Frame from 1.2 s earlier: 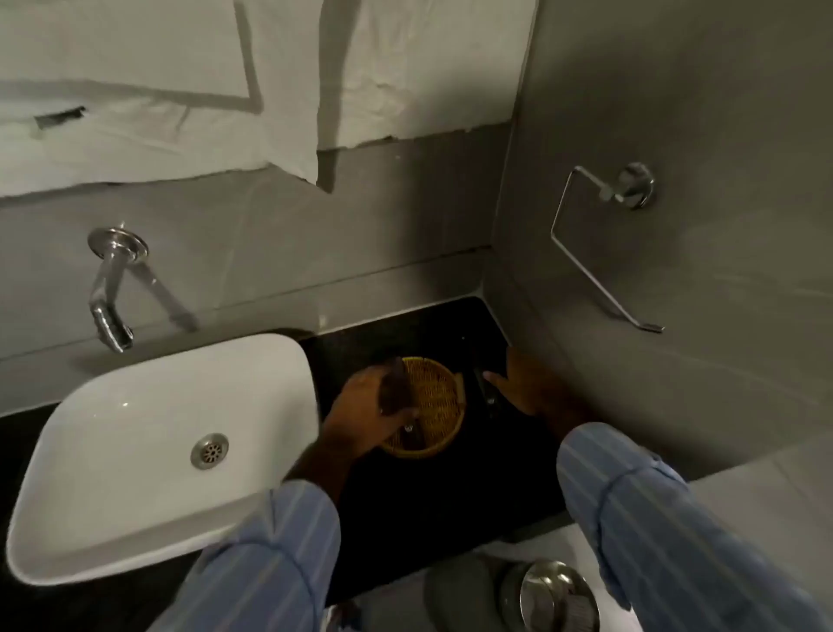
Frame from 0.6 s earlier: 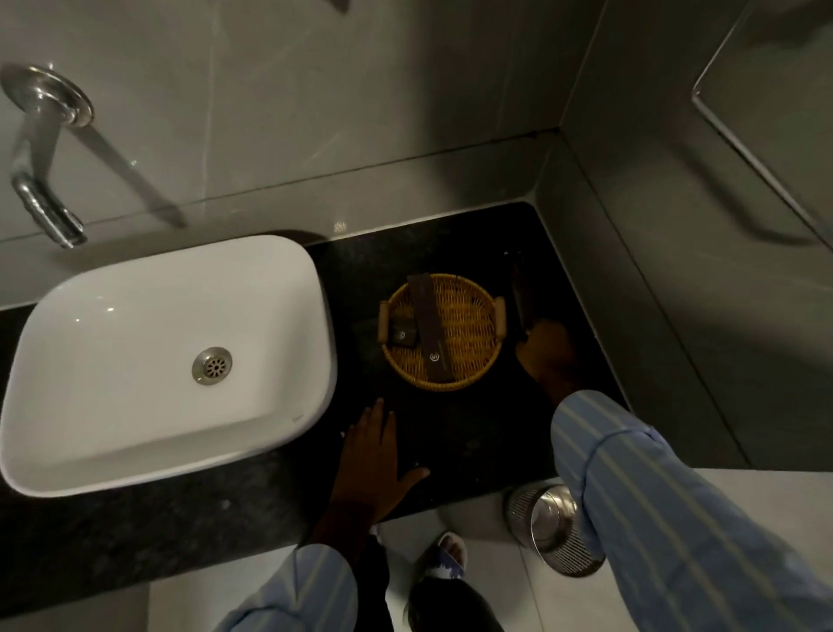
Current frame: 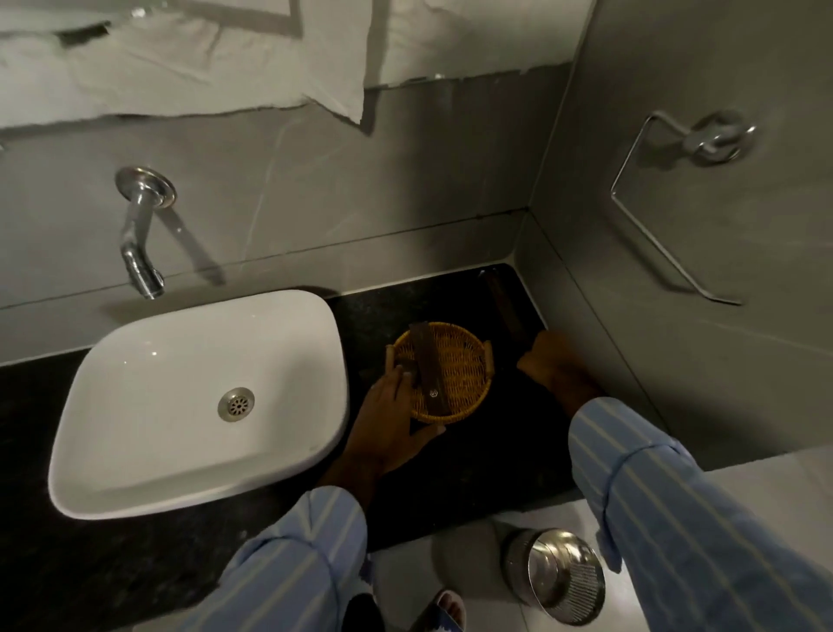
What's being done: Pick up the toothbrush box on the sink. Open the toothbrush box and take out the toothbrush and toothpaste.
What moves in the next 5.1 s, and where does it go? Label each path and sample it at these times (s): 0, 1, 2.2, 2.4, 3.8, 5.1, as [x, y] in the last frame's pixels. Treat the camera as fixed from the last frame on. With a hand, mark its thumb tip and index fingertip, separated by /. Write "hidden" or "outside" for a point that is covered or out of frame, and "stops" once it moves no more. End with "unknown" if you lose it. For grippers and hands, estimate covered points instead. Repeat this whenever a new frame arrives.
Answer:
long dark brown toothbrush box: [509, 317] [520, 201] [535, 155] [543, 140] outside [550, 314]
small toothpaste tube with red cap: hidden hidden hidden hidden [475, 111] [435, 294]
left hand: [445, 425]/[413, 370] [446, 141]/[451, 153] [440, 117]/[443, 115] [420, 126]/[410, 98] [484, 121]/[472, 109] [441, 311]/[438, 305]
right hand: [525, 357]/[535, 358] [577, 261]/[577, 238] [530, 160]/[524, 165] [537, 142]/[531, 150] outside [561, 321]/[558, 327]

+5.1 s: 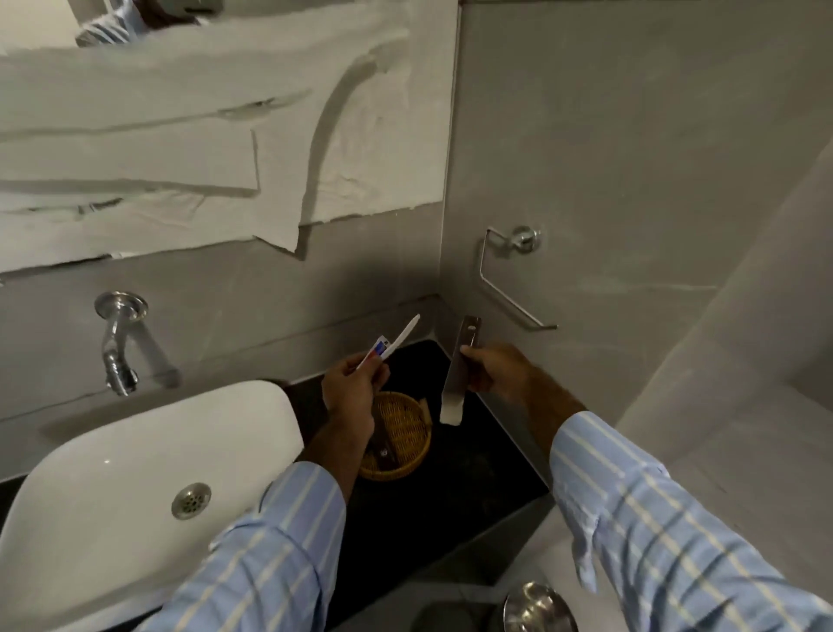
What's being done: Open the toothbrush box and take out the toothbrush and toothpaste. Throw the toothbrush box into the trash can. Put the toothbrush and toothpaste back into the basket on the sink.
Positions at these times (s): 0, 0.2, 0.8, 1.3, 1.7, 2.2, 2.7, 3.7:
long dark brown toothbrush box: [461, 361] [474, 423] [555, 591] outside [542, 630] [542, 630] [542, 630] hidden
white toothbrush: [394, 344] [419, 399] [504, 517] [532, 569] [536, 565] [529, 498] [451, 431] [389, 400]
small toothpaste tube with red cap: [372, 353] [398, 404] [482, 514] [510, 556] [513, 548] [514, 474] [476, 419] [409, 394]
left hand: [378, 365]/[376, 362] [403, 416]/[399, 414] [484, 523]/[482, 515] [510, 564]/[515, 557] [513, 555]/[517, 550] [517, 489]/[505, 451] [443, 410]/[437, 405] [385, 382]/[382, 372]
right hand: [463, 358]/[461, 361] [478, 415]/[476, 419] [567, 573]/[564, 586] outside [575, 552]/[576, 560] [522, 481]/[515, 470] [472, 418]/[472, 409] [408, 390]/[406, 383]

